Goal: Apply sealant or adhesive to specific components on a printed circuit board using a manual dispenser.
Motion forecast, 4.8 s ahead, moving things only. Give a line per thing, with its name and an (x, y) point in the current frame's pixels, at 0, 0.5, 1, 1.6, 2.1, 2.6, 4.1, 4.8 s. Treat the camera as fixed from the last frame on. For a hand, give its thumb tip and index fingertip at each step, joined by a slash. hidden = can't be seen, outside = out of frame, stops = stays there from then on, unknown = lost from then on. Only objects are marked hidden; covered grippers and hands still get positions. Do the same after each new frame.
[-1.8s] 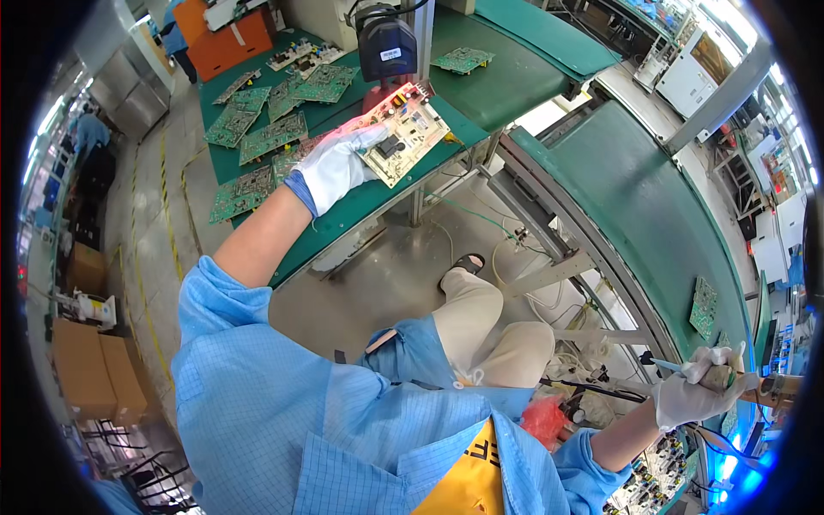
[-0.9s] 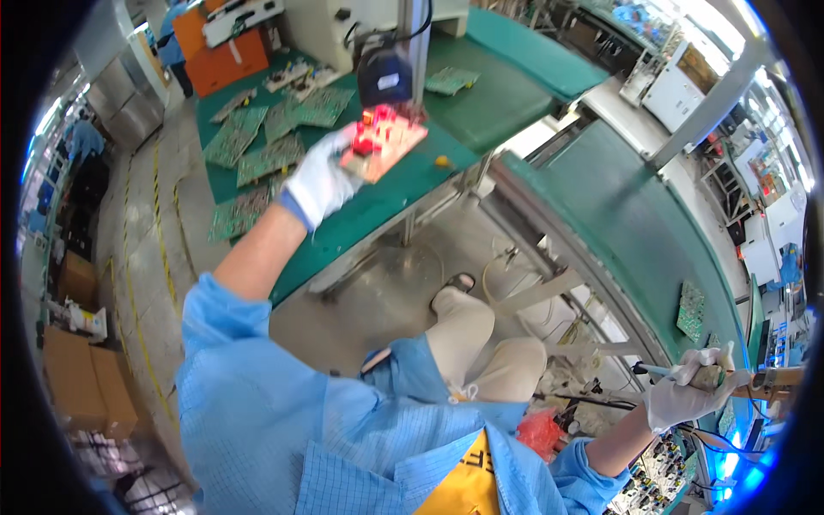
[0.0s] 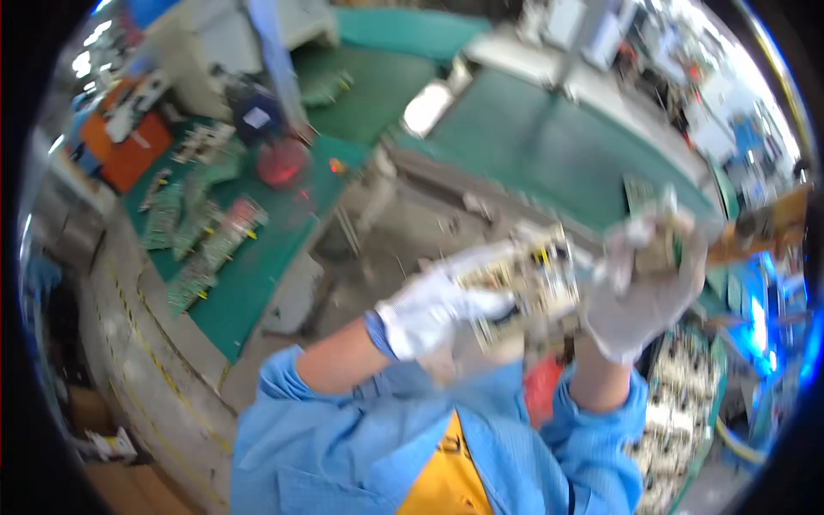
adhesive dispenser with blue nozzle: (659, 251) (660, 268) (660, 270) (663, 267) (669, 269) (670, 269) (683, 273) (686, 276)
cream and green circuit board: (520, 286) (548, 305) (547, 307) (551, 314) (538, 311) (538, 315) (376, 63) (323, 95)
left hand: (506, 300)/(517, 256) (532, 315)/(545, 279) (526, 322)/(544, 297) (535, 323)/(536, 287) (506, 309)/(519, 282) (498, 295)/(516, 285) (374, 81)/(364, 64) (610, 217)/(612, 165)
right hand: (703, 227)/(673, 189) (709, 256)/(660, 214) (719, 269)/(669, 223) (678, 258)/(665, 225) (717, 260)/(680, 220) (715, 267)/(677, 222) (714, 264)/(695, 238) (722, 280)/(696, 247)

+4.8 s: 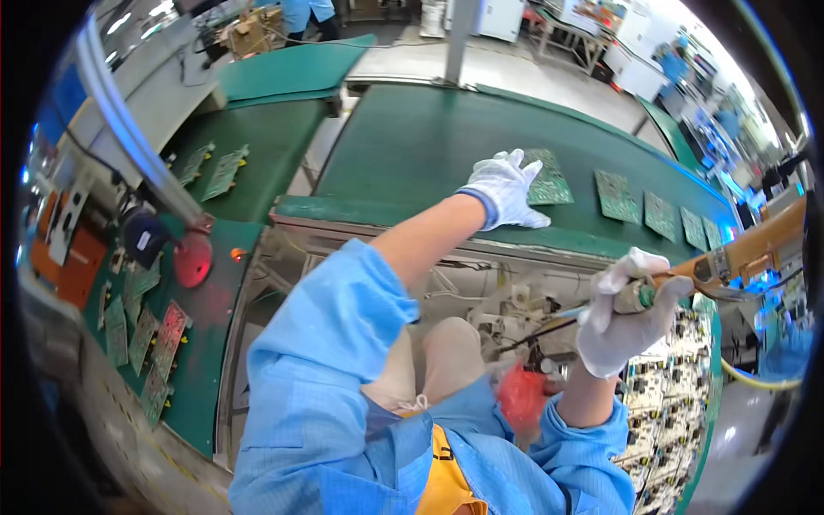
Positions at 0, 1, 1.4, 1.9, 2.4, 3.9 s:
adhesive dispenser with blue nozzle: (636, 296) (633, 294) (631, 288) (633, 292) (628, 293) (585, 335)
cream and green circuit board: (547, 178) (222, 311) (191, 302) (187, 301) (183, 269) (474, 372)
left hand: (542, 221)/(533, 161) (212, 327)/(219, 294) (178, 313)/(189, 296) (172, 308)/(179, 295) (156, 282)/(161, 276) (458, 410)/(474, 381)
right hand: (686, 289)/(645, 256) (683, 273)/(643, 261) (678, 268)/(639, 256) (681, 273)/(631, 247) (676, 275)/(632, 241) (676, 312)/(599, 284)

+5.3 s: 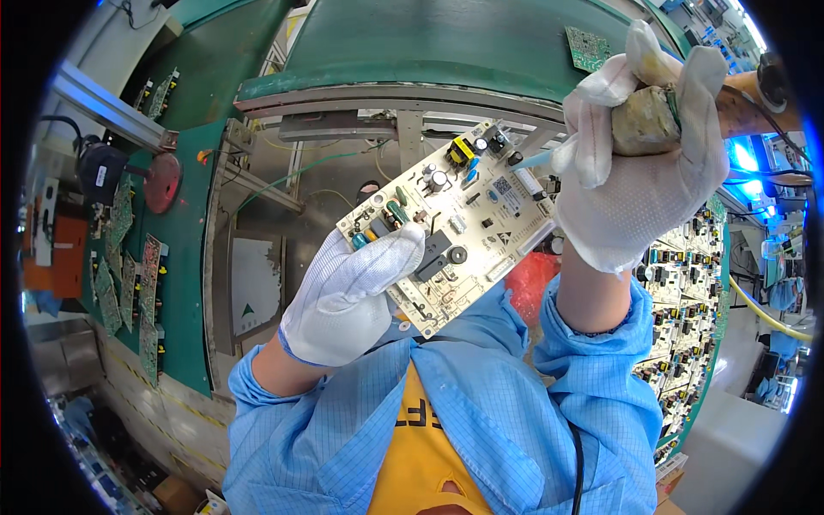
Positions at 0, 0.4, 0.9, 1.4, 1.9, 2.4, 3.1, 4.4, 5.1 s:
adhesive dispenser with blue nozzle: (646, 122) (658, 130) (653, 123) (665, 129) (669, 108) (664, 119) (666, 122) (656, 123) (625, 91)
cream and green circuit board: (451, 228) (431, 221) (406, 196) (205, 38) (114, 134) stops
cream and green circuit board: (151, 272) (151, 272) (151, 272) (151, 272) (151, 272) (162, 253) (179, 201) (186, 207) (272, 134)
left hand: (410, 270)/(431, 237) (395, 266)/(403, 224) (389, 259)/(387, 203) (241, 40)/(231, 28) (214, 155)/(198, 119) (167, 289)/(149, 279) (153, 233)/(164, 217) (151, 233)/(166, 217) (207, 182)/(241, 150)
right hand: (721, 109)/(642, 36) (741, 110)/(642, 36) (724, 87)/(633, 32) (735, 121)/(680, 87) (714, 99)/(657, 75) (723, 104)/(647, 70) (721, 109)/(664, 88) (698, 108)/(652, 69) (694, 68)/(625, 20)

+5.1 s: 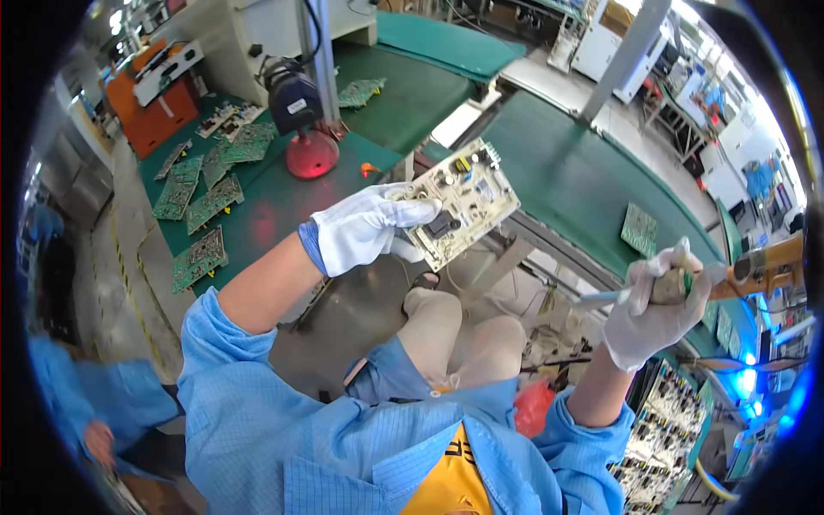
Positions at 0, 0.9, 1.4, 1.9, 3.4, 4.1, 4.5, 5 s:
adhesive dispenser with blue nozzle: (671, 287) (672, 293) (675, 303) (683, 301) (684, 299) (690, 301) (689, 304) (690, 313)
cream and green circuit board: (457, 203) (333, 182) (321, 176) (315, 173) (460, 169) (413, 76) (375, 79) (380, 86)
left hand: (428, 207)/(444, 201) (304, 174)/(323, 175) (292, 169)/(303, 176) (292, 169)/(300, 167) (464, 200)/(452, 188) (423, 100)/(416, 89) (375, 95)/(375, 96) (371, 98)/(372, 99)
right hand: (708, 281)/(686, 254) (706, 287)/(688, 259) (709, 295)/(689, 268) (713, 297)/(694, 266) (711, 296)/(695, 268) (718, 297)/(703, 283) (723, 301)/(704, 277) (709, 312)/(701, 285)

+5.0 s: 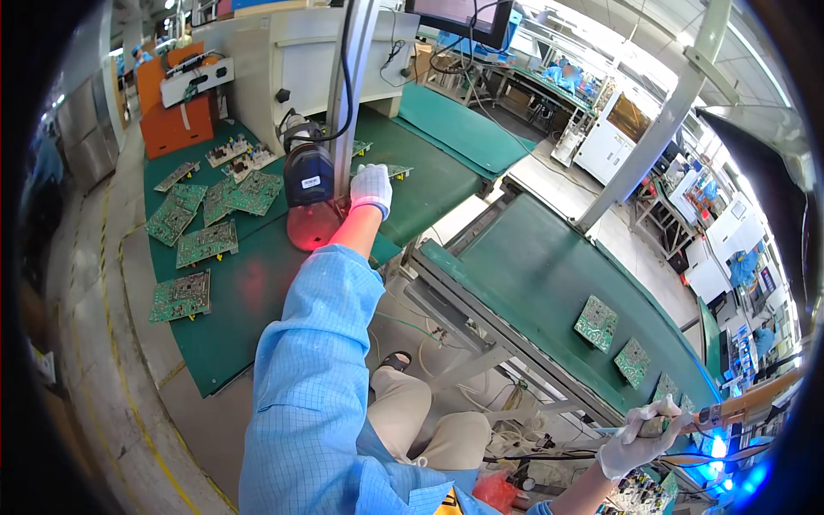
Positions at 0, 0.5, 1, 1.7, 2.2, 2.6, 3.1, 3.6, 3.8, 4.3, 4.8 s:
adhesive dispenser with blue nozzle: (655, 426) (653, 427) (650, 445) (638, 425) (630, 438) (636, 436) (636, 433) (638, 437) stops
cream and green circuit board: (393, 171) (366, 163) stops
cream and green circuit board: (596, 322) (596, 322) (605, 317) (511, 427) (528, 450) (521, 445) (517, 453) (513, 448) (511, 448) (504, 435) (496, 434)
left hand: (380, 176)/(380, 177) (512, 248)/(515, 218) (595, 331)/(594, 312) (482, 420)/(499, 400) (488, 462)/(509, 448) (477, 458)/(496, 452) (465, 460)/(494, 451) (451, 446)/(500, 439) (446, 446)/(497, 433) (442, 440)/(486, 420) (445, 437)/(472, 414)
right hand: (675, 424)/(670, 401) (676, 424)/(666, 404) (682, 442)/(668, 415) (678, 429)/(652, 398) (674, 437)/(644, 405) (689, 444)/(652, 404) (678, 421)/(652, 393) (671, 438)/(641, 413) (678, 425)/(651, 397) (681, 443)/(654, 407) (674, 451)/(639, 419)

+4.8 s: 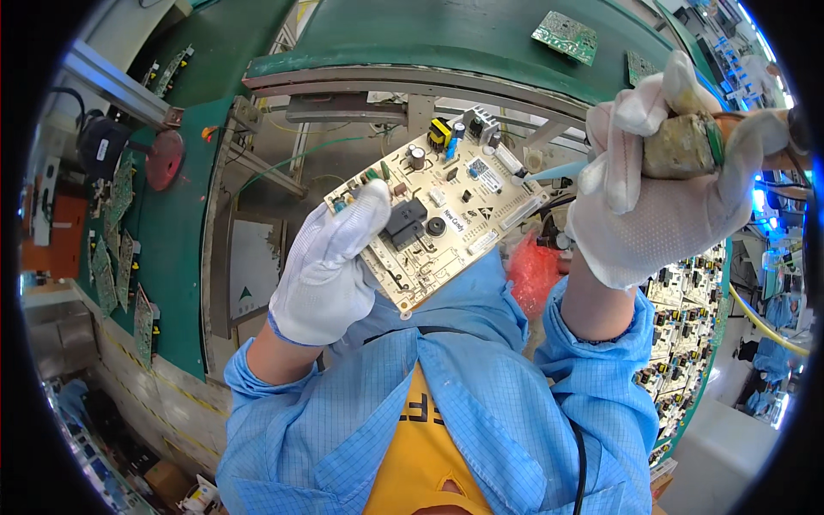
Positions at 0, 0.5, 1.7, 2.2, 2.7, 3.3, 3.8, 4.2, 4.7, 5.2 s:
adhesive dispenser with blue nozzle: (682, 145) (686, 118) (678, 98) (675, 103) (681, 106) (692, 123) (684, 113) (698, 154) (681, 117) (676, 91)
cream and green circuit board: (435, 211) (244, 188) (158, 197) (208, 185) (227, 17) (217, 33) (192, 57) stops
cream and green circuit board: (565, 37) (565, 37) (565, 37) (565, 37) (565, 37) (565, 37) (565, 37) (544, 8) (238, 129) (144, 208)
left hand: (383, 249)/(392, 200) (232, 226)/(240, 187) (143, 215)/(153, 190) (186, 191)/(205, 159) (248, 19)/(245, 14) (205, 45)/(204, 38) (450, 5)/outside (558, 40)/(541, 7) (240, 141)/(260, 97) (151, 220)/(161, 190)
right hand: (769, 176)/(667, 80) (746, 113)/(698, 92) (730, 93)/(663, 37) (717, 96)/(669, 54) (723, 110)/(687, 69) (727, 122)/(707, 85) (717, 112)/(687, 81) (742, 155)/(694, 110) (733, 107)/(680, 65) (726, 81)/(662, 26)

